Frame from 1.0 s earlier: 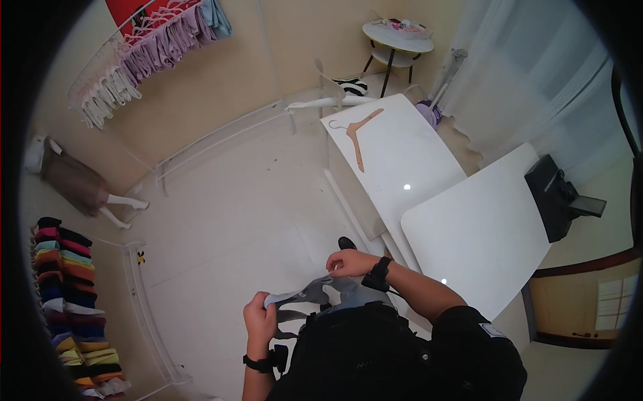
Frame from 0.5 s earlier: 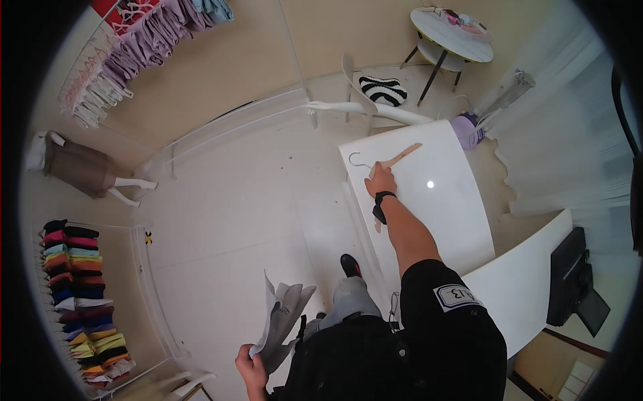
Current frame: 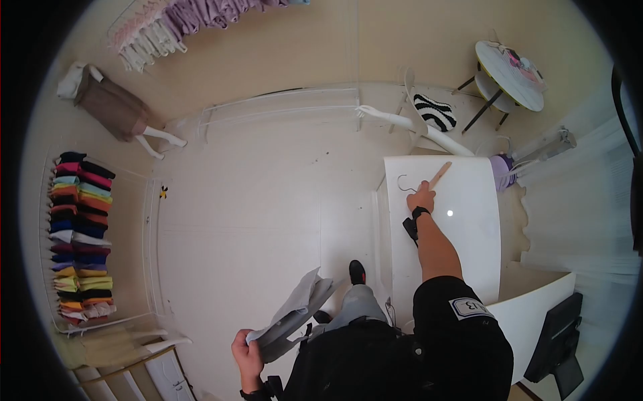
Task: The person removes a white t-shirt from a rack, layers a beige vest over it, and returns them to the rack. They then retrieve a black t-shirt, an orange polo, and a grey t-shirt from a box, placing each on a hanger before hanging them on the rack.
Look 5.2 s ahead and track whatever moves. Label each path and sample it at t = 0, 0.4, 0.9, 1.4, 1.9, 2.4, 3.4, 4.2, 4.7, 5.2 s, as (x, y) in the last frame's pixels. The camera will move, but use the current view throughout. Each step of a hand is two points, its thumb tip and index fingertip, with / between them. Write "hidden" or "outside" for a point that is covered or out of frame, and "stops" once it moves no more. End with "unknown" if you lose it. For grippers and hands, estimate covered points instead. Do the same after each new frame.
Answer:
grey t-shirt: (293, 313) (255, 344) outside outside outside outside outside outside (225, 400) (234, 397)
wooden hanger: (424, 189) (335, 247) outside outside outside outside outside outside outside outside
left hand: (251, 338)/(256, 336) (235, 337)/(238, 350) (184, 394)/(197, 393) outside (159, 397)/(164, 394) (165, 388)/(172, 389) outside (180, 397)/(179, 394) (183, 382)/(174, 376) (187, 378)/(186, 371)
right hand: (414, 195)/(423, 184) (347, 229)/(343, 217) outside outside/(198, 392) outside/(225, 395) (232, 398)/(237, 389) outside/(211, 389) (235, 389)/(235, 382) (223, 396)/(220, 386) outside/(234, 391)

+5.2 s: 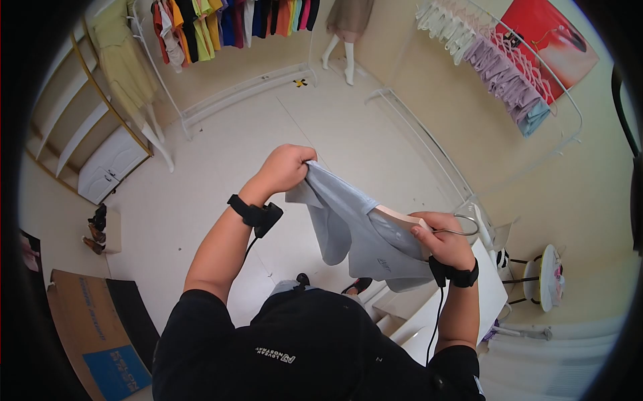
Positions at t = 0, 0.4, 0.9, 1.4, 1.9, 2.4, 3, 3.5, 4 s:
grey t-shirt: (360, 229) (353, 240) (356, 216) (353, 200) (350, 185) (330, 182) (339, 142) (327, 100) (288, 96)
wooden hanger: (412, 223) (398, 215) (354, 150) (346, 140) (339, 125) (343, 121) (368, 77) (336, 68) (280, 75)
left hand: (298, 165)/(312, 162) (351, 201)/(351, 188) (311, 163)/(303, 156) (302, 159)/(291, 152) (299, 149)/(291, 143) (299, 140)/(288, 129) (257, 95)/(253, 94) (235, 93)/(232, 88) (241, 231)/(240, 232)
right hand: (414, 229)/(410, 220) (399, 221)/(395, 211) (431, 211)/(426, 205) (436, 194)/(435, 190) (427, 181)/(429, 169) (395, 168)/(394, 160) (409, 117)/(409, 114) (371, 91)/(371, 92) (310, 86)/(316, 91)

